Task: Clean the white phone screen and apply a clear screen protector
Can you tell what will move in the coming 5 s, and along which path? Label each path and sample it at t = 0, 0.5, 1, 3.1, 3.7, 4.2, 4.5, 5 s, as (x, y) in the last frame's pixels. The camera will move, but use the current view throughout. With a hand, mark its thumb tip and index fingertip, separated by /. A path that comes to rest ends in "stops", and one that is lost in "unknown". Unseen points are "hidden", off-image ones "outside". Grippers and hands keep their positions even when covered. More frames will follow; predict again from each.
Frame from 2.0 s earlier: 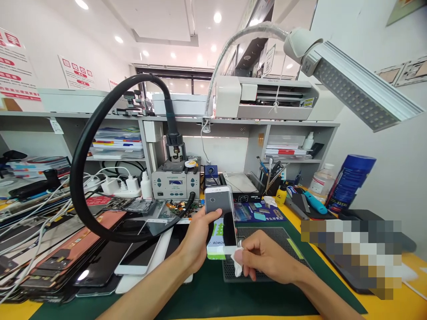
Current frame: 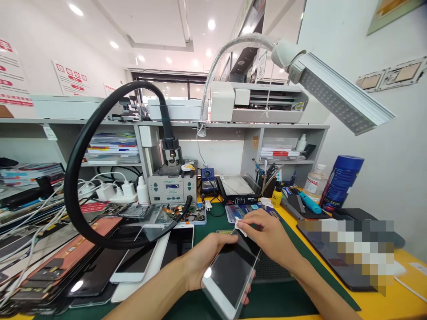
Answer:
white smartphone: (232, 271) (225, 269) (221, 231) hidden (203, 224) (209, 227) (216, 231) (220, 252)
white cleaning wipe: (240, 227) (217, 237) (204, 263) (220, 232) (216, 244) (200, 255) (206, 237) (220, 215)
left hand: (239, 235)/(253, 251) (217, 211)/(235, 232) (206, 205)/(229, 220) unknown
right hand: (240, 222)/(238, 227) (231, 253)/(216, 236) (226, 291)/(201, 271) (235, 255)/(219, 235) (233, 272)/(213, 250) (219, 290)/(199, 256) (221, 275)/(205, 240) (227, 242)/(217, 218)

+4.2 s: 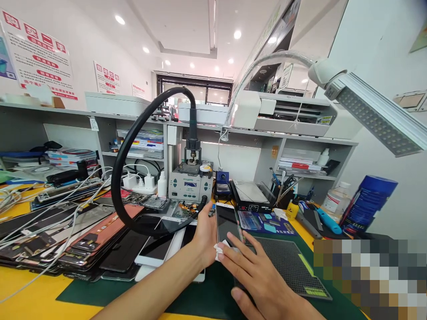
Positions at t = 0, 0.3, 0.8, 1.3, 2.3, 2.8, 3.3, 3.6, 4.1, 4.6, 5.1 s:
white smartphone: (228, 228) (235, 233) (239, 253) (237, 249) (224, 228) (223, 226) (228, 228) (232, 227) (230, 247) (234, 242) (230, 234)
white cleaning wipe: (219, 252) (226, 237) (241, 217) (256, 216) (240, 235) (233, 248) (218, 251) (220, 244) (229, 217) (238, 207) (248, 214)
left hand: (215, 201)/(236, 211) (223, 203)/(243, 216) (238, 210)/(254, 226) (244, 227)/(248, 235) (225, 212)/(233, 216) (221, 210)/(233, 215) (215, 201)/(236, 212) (217, 200)/(239, 214) (226, 202)/(247, 219) (228, 203)/(247, 220) (230, 207)/(241, 215)
right hand: (236, 289)/(219, 253) (238, 276)/(225, 239) (245, 245)/(236, 220) (257, 235)/(248, 218) (251, 268)/(236, 238) (248, 286)/(232, 252) (232, 292)/(216, 254) (232, 285)/(218, 246) (238, 246)/(226, 221) (246, 218)/(235, 206) (252, 218)/(243, 211)

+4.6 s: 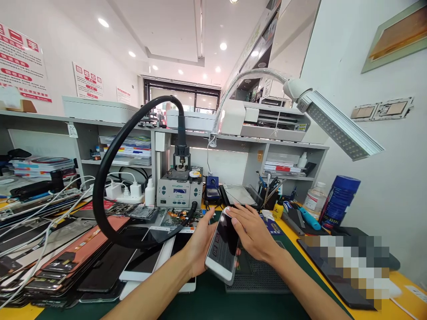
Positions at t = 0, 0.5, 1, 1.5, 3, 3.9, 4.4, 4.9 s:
white smartphone: (223, 246) (220, 238) (215, 233) (212, 230) (224, 239) (234, 244) (235, 253) (237, 253)
white cleaning wipe: (227, 212) (237, 217) (228, 230) (228, 252) (294, 258) (294, 258) hidden hidden
clear screen protector: hidden hidden hidden hidden hidden (234, 244) (235, 252) (237, 252)
left hand: (217, 208)/(236, 224) (219, 212)/(230, 219) (211, 213)/(220, 218) (208, 211)/(219, 215) (213, 211)/(229, 218) (216, 218)/(220, 226) (221, 227)/(214, 240) (225, 226)/(213, 243)
right hand: (234, 221)/(224, 211) (240, 221)/(232, 215) (234, 237)/(223, 228) (230, 251)/(219, 247) (243, 253)/(243, 227) (251, 280)/(240, 234) (265, 286)/(241, 240) (265, 281)/(243, 242)

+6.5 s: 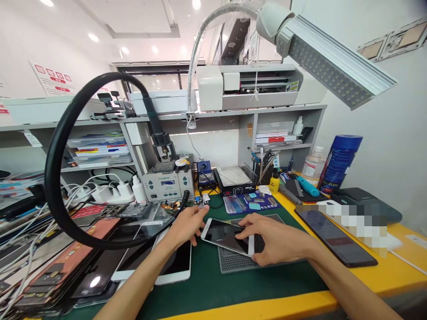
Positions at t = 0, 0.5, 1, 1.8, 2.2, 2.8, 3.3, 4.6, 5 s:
left hand: (210, 205)/(207, 217) (210, 205)/(206, 217) (209, 204)/(207, 218) (209, 200)/(207, 211) (208, 200)/(204, 210) (206, 197)/(204, 210) (208, 202)/(205, 211) (210, 229)/(201, 211) (209, 219)/(202, 212)

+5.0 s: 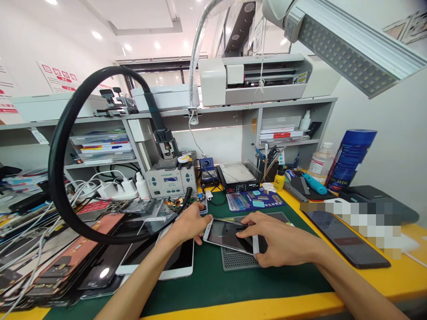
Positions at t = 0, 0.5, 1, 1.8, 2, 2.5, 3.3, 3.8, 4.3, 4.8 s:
left hand: (212, 216)/(205, 209) (211, 211)/(205, 209) (212, 210)/(205, 209) (212, 208)/(205, 208) stops
right hand: (261, 262)/(237, 235) (262, 262)/(238, 235) (263, 262)/(238, 235) (262, 262)/(237, 235) (262, 262)/(238, 235) (262, 262)/(238, 233) (261, 261)/(237, 230) (261, 260)/(238, 228) stops

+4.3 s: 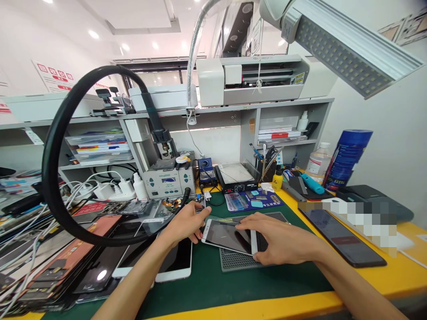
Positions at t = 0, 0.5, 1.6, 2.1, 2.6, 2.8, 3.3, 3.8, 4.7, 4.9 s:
clear screen protector: (229, 230) (229, 230) (229, 227) (229, 226) (231, 224) (233, 224) (243, 215) (244, 204) (253, 206) (245, 204)
translucent bluish backing film: hidden hidden (154, 221) (154, 221) (154, 221) (154, 221) (154, 221) hidden hidden (220, 207)
left hand: (212, 207)/(203, 208) (212, 207)/(204, 208) (210, 204)/(205, 207) (209, 207)/(208, 204) (208, 205)/(208, 204) (210, 203)/(209, 204) (171, 181)/(169, 179) (165, 222)/(163, 222) unknown
right hand: (260, 260)/(237, 228) (259, 260)/(237, 227) (263, 255)/(236, 220) (262, 249)/(237, 215) (261, 249)/(239, 214) (260, 247)/(240, 213) (255, 230)/(241, 205) (261, 225)/(247, 200) (272, 212)/(255, 190) (258, 216)/(247, 192)

